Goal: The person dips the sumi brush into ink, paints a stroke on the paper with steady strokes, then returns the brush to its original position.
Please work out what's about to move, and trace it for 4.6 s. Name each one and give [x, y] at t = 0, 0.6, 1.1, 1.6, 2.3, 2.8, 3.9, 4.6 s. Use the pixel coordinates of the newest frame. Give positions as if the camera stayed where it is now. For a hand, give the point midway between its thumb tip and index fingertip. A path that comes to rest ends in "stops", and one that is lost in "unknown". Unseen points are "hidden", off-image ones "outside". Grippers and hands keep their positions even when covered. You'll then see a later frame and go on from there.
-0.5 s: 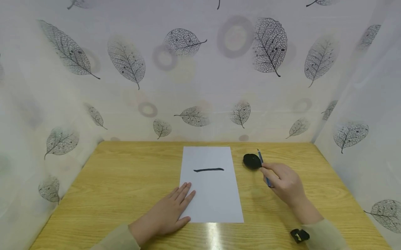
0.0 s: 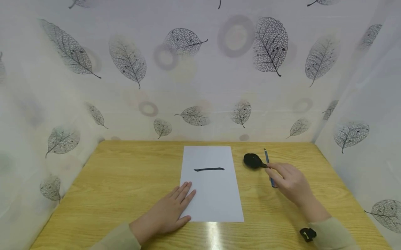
blue-handled sumi brush: [269, 169] [270, 171] [268, 174] stops
right hand: [268, 171] [271, 173] [268, 177] [268, 180] stops

